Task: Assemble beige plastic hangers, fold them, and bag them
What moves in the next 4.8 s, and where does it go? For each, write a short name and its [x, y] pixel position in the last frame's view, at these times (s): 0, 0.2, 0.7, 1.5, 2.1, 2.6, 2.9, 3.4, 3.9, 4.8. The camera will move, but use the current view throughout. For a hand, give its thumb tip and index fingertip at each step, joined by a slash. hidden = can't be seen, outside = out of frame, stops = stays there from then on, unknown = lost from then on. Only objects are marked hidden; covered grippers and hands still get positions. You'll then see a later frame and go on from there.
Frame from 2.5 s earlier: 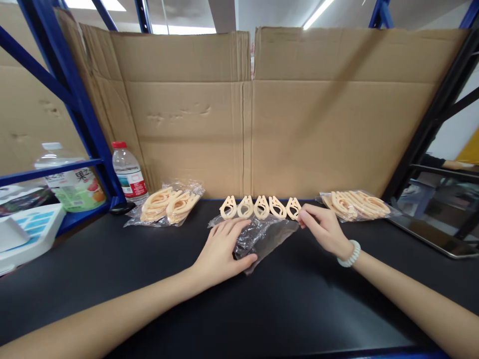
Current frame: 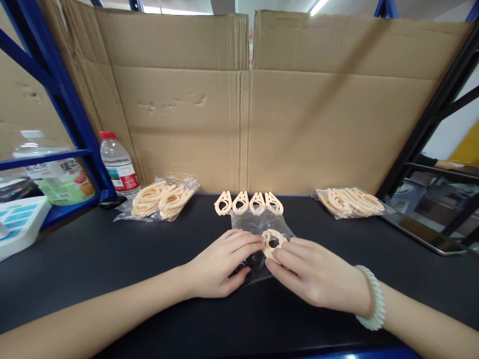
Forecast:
clear plastic bag: [262, 247] [263, 249] [265, 253] [275, 254] [279, 259] [280, 261] [277, 259] [274, 253] [272, 255] [268, 254]
beige folding hanger: [275, 244] [272, 235] [274, 227] [270, 228] stops
beige folding hanger: [274, 204] [274, 204] [274, 204] [277, 204] [282, 209] [298, 213] [297, 213] [296, 208] [289, 234] [266, 255]
left hand: [247, 268]/[270, 249] [248, 270]/[271, 250] [248, 271]/[271, 255] [249, 272]/[272, 260] [250, 274]/[276, 264] [250, 275]/[275, 265] [249, 271]/[272, 260] [248, 266]/[268, 255] [246, 266]/[267, 252] [254, 266]/[260, 237]
right hand: [277, 269]/[272, 265] [278, 258]/[275, 257] [277, 250]/[284, 258] [292, 215]/[279, 210] [287, 216]/[281, 216] [310, 218]/[297, 202] [308, 218]/[299, 206] [306, 203]/[302, 201] [301, 213]/[298, 214] [280, 225]/[279, 237]

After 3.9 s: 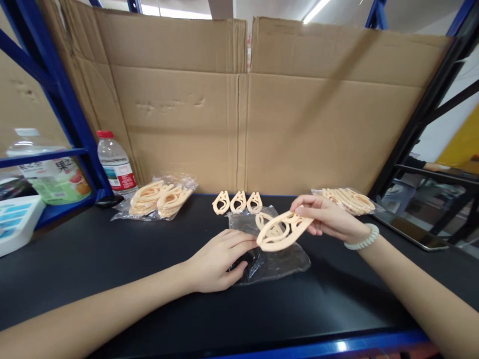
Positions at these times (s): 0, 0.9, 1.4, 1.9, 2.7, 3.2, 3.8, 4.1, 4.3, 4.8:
beige folding hanger: [284, 230] [263, 250] [255, 235] [256, 236] [257, 238] [256, 239] [257, 240] stops
left hand: [243, 262]/[263, 248] [251, 262]/[257, 234] [245, 245]/[259, 238] [249, 247]/[257, 253] [255, 248]/[246, 255] [250, 244]/[239, 256] [252, 245]/[237, 257] [253, 247]/[238, 258] [252, 247]/[241, 258] [253, 249]/[244, 258]
right hand: [295, 210]/[293, 212] [276, 221]/[275, 234] [272, 234]/[268, 232] [275, 236]/[267, 211] [266, 239]/[271, 241] [269, 236]/[273, 239] [271, 235]/[267, 219] [273, 233]/[268, 223] [271, 239]/[266, 226] [274, 236]/[267, 230]

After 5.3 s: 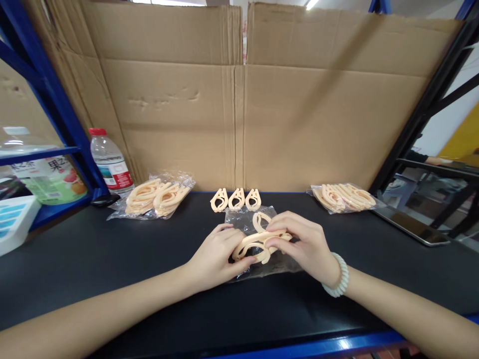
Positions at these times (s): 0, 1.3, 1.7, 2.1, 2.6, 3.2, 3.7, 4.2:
clear plastic bag: [260, 248] [259, 254] [263, 258] [264, 255] [264, 255] [262, 254] stops
beige folding hanger: [258, 245] [251, 249] [250, 251] [247, 244] [247, 246] [244, 231] stops
beige folding hanger: [253, 199] [253, 199] [253, 199] [253, 199] [253, 199] [253, 199] [252, 199] [271, 206]
left hand: [254, 257]/[243, 256] [245, 279]/[264, 260] [245, 275]/[263, 254] [250, 288]/[266, 260] [246, 271]/[260, 247] [243, 256]/[258, 246] [234, 253]/[249, 250] [237, 255]/[254, 257]
right hand: [269, 239]/[268, 235] [265, 264]/[259, 262] [275, 253]/[266, 241] [272, 256]/[260, 242] [280, 256]/[260, 243] [273, 254]/[268, 249] [266, 201]/[248, 195] [283, 207]/[273, 203]

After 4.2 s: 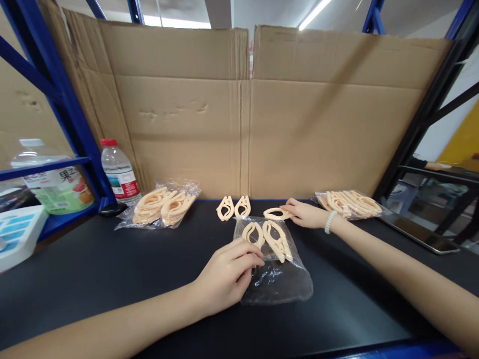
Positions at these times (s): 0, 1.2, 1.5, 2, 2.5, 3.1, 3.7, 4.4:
beige folding hanger: [278, 213] [283, 245] [281, 233] [278, 232] [271, 234] stops
beige folding hanger: [242, 207] [242, 207] [242, 207] [242, 207] [242, 209] [250, 211] [293, 210] [259, 250]
left hand: [249, 265]/[267, 268] [244, 262]/[271, 245] [246, 262]/[275, 251] [246, 270]/[271, 275] [242, 247]/[245, 249] [237, 275]/[251, 263] [242, 257]/[247, 258] [246, 252]/[246, 257]
right hand: [290, 215]/[279, 210] [285, 272]/[283, 278] [287, 252]/[279, 249] [278, 248]/[286, 245] [256, 208]/[241, 202] [261, 209]/[253, 207] [309, 209]/[305, 202] [268, 273]/[262, 272]

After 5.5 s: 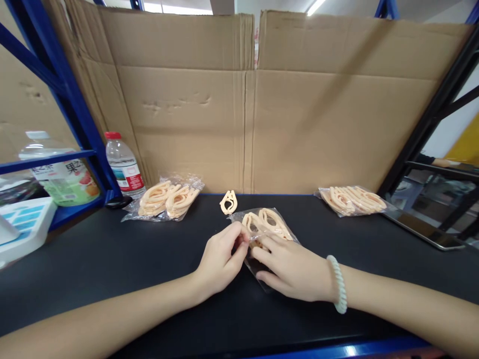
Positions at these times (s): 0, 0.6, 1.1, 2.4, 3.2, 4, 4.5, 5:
clear plastic bag: [266, 246] [274, 252] [272, 252] [272, 249] [271, 243] [266, 228] [265, 229] [261, 228]
beige folding hanger: [228, 202] [228, 202] [227, 204] [292, 260] hidden hidden hidden hidden
left hand: [245, 243]/[247, 247] [243, 245]/[247, 247] [240, 248]/[245, 248] [243, 243]/[246, 245] [236, 241]/[248, 241] [243, 241]/[238, 248] [241, 236]/[237, 230] [237, 239]/[242, 242]
right hand: [259, 274]/[254, 262] [265, 225]/[259, 233] [242, 202]/[221, 200] [327, 271]/[311, 274] [295, 229]/[281, 231] [302, 231]/[310, 236] [291, 228]/[303, 231] [290, 226]/[296, 228]

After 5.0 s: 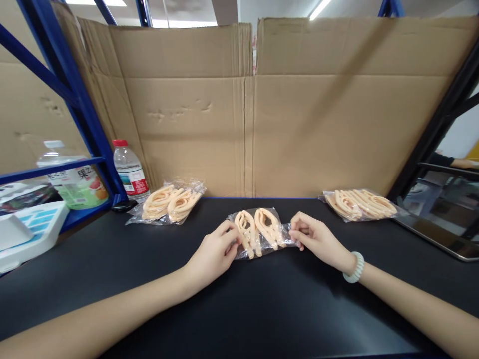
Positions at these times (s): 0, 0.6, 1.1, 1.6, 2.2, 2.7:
clear plastic bag: [259, 233] [262, 231] [258, 228] [234, 230] [173, 199] [173, 199]
beige folding hanger: [269, 227] [271, 226] [269, 224] [249, 231] [185, 200] [183, 198]
beige folding hanger: [248, 233] [250, 230] [248, 228] [219, 232] [160, 198] [161, 195]
left hand: [234, 244]/[239, 248] [240, 254]/[239, 252] [238, 243]/[235, 249] [198, 196]/[208, 205] [159, 173]/[157, 171] unknown
right hand: [289, 232]/[296, 234] [292, 247]/[284, 237] [290, 233]/[284, 236] [258, 189]/[262, 199] [194, 175]/[197, 176] [196, 176]/[200, 177]

